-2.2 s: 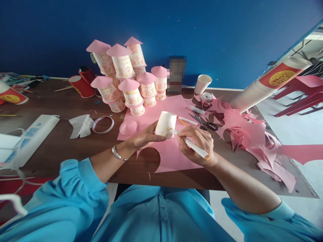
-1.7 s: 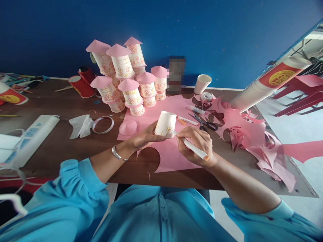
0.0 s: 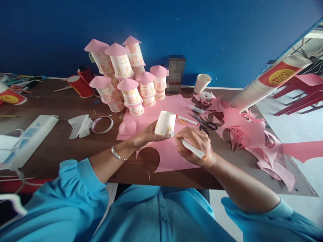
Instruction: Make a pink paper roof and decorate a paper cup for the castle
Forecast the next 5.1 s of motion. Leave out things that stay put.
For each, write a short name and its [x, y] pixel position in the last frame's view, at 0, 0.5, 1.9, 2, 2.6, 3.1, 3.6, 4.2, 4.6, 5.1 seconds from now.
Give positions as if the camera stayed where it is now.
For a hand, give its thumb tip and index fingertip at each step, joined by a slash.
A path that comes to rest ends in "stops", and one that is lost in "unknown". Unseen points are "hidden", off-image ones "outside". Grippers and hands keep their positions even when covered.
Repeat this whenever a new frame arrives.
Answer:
left hand: [169, 139]/[174, 122] [162, 133]/[167, 124] [162, 134]/[168, 120] [162, 134]/[168, 120] [164, 136]/[170, 121] [165, 136]/[168, 124] [167, 138]/[169, 116] [167, 138]/[168, 120] [166, 139]/[168, 122] [167, 138]/[170, 118]

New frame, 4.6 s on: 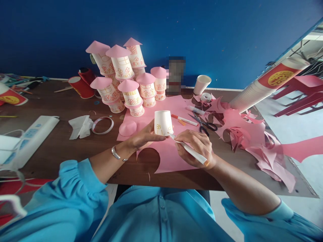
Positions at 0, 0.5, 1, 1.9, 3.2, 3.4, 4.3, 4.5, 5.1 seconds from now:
white marker with orange end: hidden hidden hidden hidden hidden hidden [192, 121] [186, 124] hidden
orange marker cap: [182, 123] [182, 123] [182, 123] [182, 123] [182, 123] [182, 123] [182, 123] [180, 125] [170, 135]
left hand: [167, 140]/[168, 123] [168, 139]/[170, 119] [171, 140]/[166, 120] [160, 131]/[167, 118] [158, 131]/[167, 120] [167, 136]/[166, 113] [163, 132]/[162, 116] [163, 132]/[161, 113] [171, 137]/[169, 135]
right hand: [178, 142]/[174, 142] [178, 141]/[174, 141] [179, 141]/[175, 141] [179, 144]/[177, 133] [181, 132]/[179, 119] [184, 124]/[181, 114] [184, 120]/[182, 115] [182, 122]/[179, 120] [173, 140]/[168, 133]

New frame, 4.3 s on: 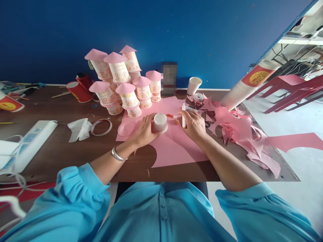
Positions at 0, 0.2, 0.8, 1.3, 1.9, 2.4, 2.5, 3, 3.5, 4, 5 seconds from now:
white marker with orange end: [184, 116] [178, 119] [178, 132] [178, 138] [179, 131] [175, 122] stops
orange marker cap: [177, 122] [174, 123] [165, 131] [158, 120] [159, 123] [168, 114] stops
white marker with red end: [177, 118] [177, 118] [177, 118] [177, 118] [177, 118] [179, 118] [179, 118] [181, 119] [169, 126] [184, 114] [175, 80]
red marker cap: [170, 116] [170, 116] [170, 116] [170, 116] [170, 116] [170, 116] [170, 116] [173, 115] [154, 123] [143, 117] [150, 120]
left hand: [160, 131]/[158, 116] [160, 131]/[158, 113] [166, 133]/[165, 132] [155, 118]/[154, 121] [157, 124]/[156, 124] [161, 126]/[153, 109] [164, 130]/[157, 114] [164, 130]/[156, 111] [157, 126]/[157, 126] [147, 116]/[141, 122] [147, 124]/[150, 122]
right hand: [179, 118]/[177, 114] [178, 121]/[175, 119] [169, 136]/[164, 129] [173, 138]/[170, 131] [173, 133]/[172, 130] [175, 123]/[169, 120] [176, 125]/[168, 122] [186, 118]/[183, 119] [171, 128]/[168, 126] [184, 116]/[185, 116] [174, 90]/[172, 81]

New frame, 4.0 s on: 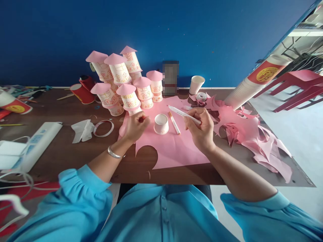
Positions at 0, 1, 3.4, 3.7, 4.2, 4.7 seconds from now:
white paper cup with flower drawings: [161, 124] [161, 124] [161, 124] [161, 124] [161, 124] [154, 123]
white marker with red end: [185, 115] [176, 79] hidden [252, 15] [188, 83] [174, 101]
red marker cap: [143, 118] [151, 121] hidden hidden hidden [156, 107]
left hand: [148, 116]/[142, 123] [149, 125]/[152, 122] [214, 163]/[218, 139] [234, 196]/[230, 155] [162, 129]/[154, 112] [159, 128]/[157, 116]
right hand: [185, 117]/[186, 117] [176, 90]/[174, 80] outside/[257, 2] [246, 31]/[223, 24] [186, 92]/[180, 87] [171, 114]/[165, 105]

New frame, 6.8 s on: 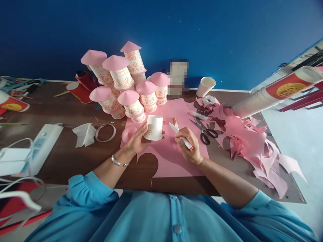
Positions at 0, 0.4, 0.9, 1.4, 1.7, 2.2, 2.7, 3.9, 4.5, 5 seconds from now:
white paper cup with flower drawings: [154, 128] [157, 130] [159, 133] [161, 133] [158, 130] stops
white marker with red end: [181, 136] [190, 138] [193, 149] [189, 154] [184, 135] [189, 144] [184, 151] stops
left hand: [148, 124]/[159, 124] [151, 125]/[161, 125] [158, 143]/[163, 123] [159, 141]/[166, 128] [158, 137]/[164, 126] [160, 143]/[164, 128] stops
right hand: [178, 139]/[175, 137] [183, 138]/[180, 135] [181, 146]/[182, 142] [176, 149]/[175, 147] [170, 135]/[171, 136] [173, 140]/[172, 139] [170, 143]/[168, 146] stops

